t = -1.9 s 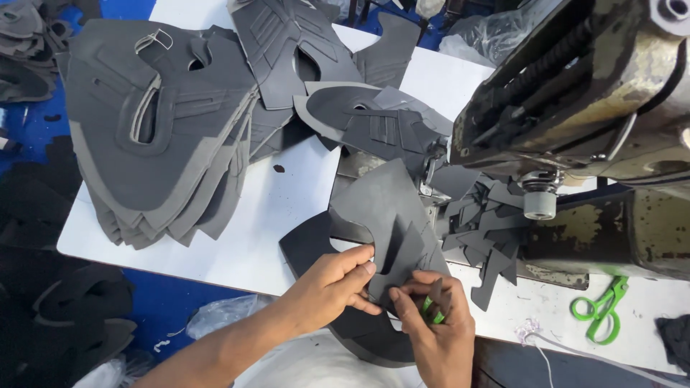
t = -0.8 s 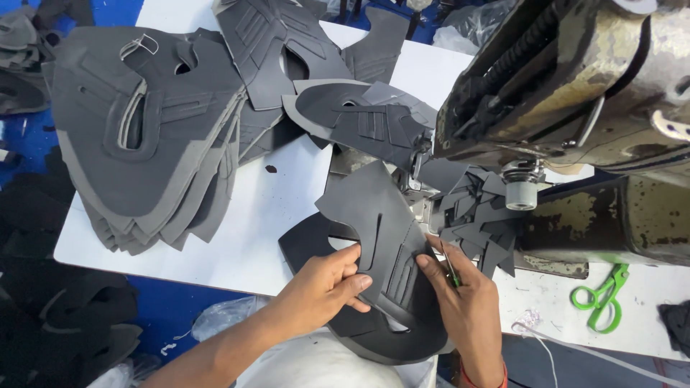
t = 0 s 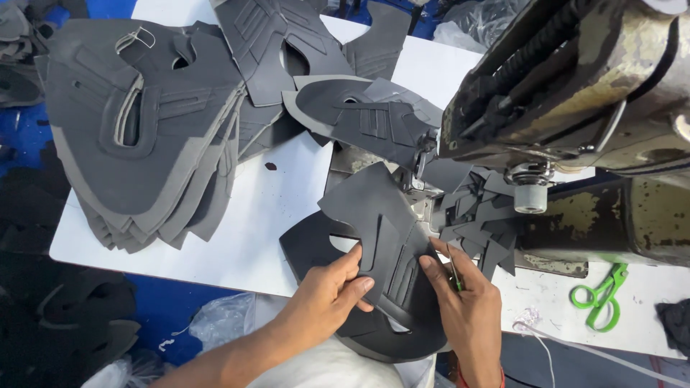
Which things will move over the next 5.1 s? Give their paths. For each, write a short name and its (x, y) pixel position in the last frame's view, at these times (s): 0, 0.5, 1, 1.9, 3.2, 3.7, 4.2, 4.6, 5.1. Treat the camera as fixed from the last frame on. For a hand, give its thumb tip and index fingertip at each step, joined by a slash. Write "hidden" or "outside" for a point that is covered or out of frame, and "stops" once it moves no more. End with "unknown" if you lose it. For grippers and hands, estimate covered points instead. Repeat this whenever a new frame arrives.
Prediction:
dark grey shoe upper with overlay panel: (374, 264) (377, 255) (390, 239) (397, 219) (406, 188) (408, 168) (410, 146) (406, 138) (379, 150)
small green thread snips: (455, 275) (454, 272) (460, 250) (467, 209) hidden hidden hidden hidden (452, 216)
left hand: (370, 280)/(368, 248) (373, 279)/(370, 258) (389, 273)/(380, 238) (392, 229)/(388, 202) (399, 190)/(392, 151) (405, 156)/(400, 144) (405, 137)/(393, 134) (414, 82)/(381, 48) (347, 171)/(327, 154)
right hand: (425, 262)/(434, 242) (419, 259)/(444, 249) (412, 247)/(461, 244) (412, 203)/(465, 193) (467, 197)/(445, 170) (456, 160)/(467, 142) (468, 147)/(487, 121) (502, 139)/(508, 120) (415, 195)/(422, 183)

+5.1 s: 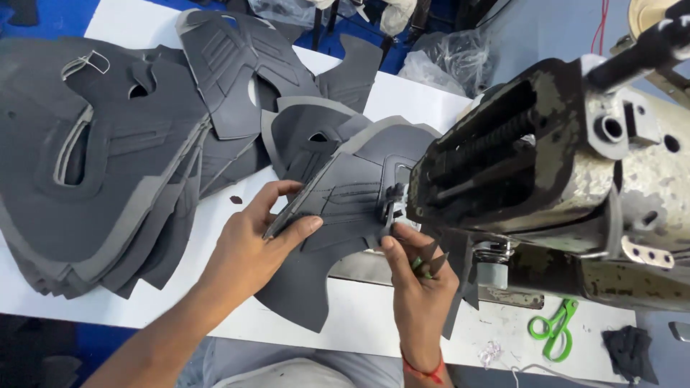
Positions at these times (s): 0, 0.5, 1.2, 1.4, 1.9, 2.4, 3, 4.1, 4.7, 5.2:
dark grey shoe upper with overlay panel: (350, 205) (351, 200) (347, 199) (347, 199) (347, 199) (333, 223) (313, 225) (335, 252) (358, 190) (353, 190)
dark grey shoe upper with light edge: (305, 135) (305, 135) (275, 132) (269, 125) (276, 71) (251, 72) stops
small green thread snips: (423, 265) (428, 288) (397, 279) (367, 247) (321, 241) (433, 299) (430, 257) hidden (428, 261) (439, 272)
left hand: (318, 222)/(299, 197) (298, 215)/(293, 173) (283, 123)/(253, 150) (279, 126)/(247, 169) (352, 100)/(300, 60) (342, 255)/(348, 221) (371, 277)/(373, 260) (402, 279)/(408, 275) (358, 238)/(357, 246) (373, 254)/(360, 253)
right hand: (387, 243)/(395, 228) (394, 269)/(396, 264) (385, 278)/(394, 267) (341, 243)/(372, 228) (296, 243)/(332, 237) (395, 288)/(411, 262) (401, 257)/(425, 236) (425, 248)/(428, 229) (393, 246)/(421, 264) (412, 260)/(426, 258)

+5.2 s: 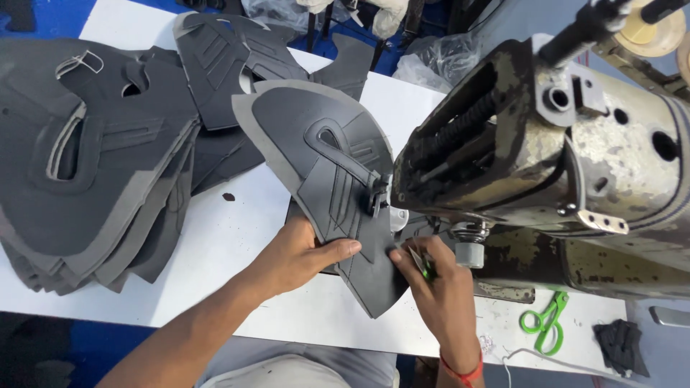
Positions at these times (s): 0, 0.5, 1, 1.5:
dark grey shoe upper with overlay panel: (334, 183) (339, 167) (338, 146) (308, 101)
small green thread snips: (422, 263) (431, 271) (446, 241) (432, 267)
left hand: (356, 247)/(345, 247) (354, 222)/(358, 211) (361, 193)/(348, 196) (337, 141)/(336, 120)
right hand: (395, 252)/(410, 250) (404, 254)/(416, 235) (431, 233)/(434, 217) (414, 258)/(410, 250)

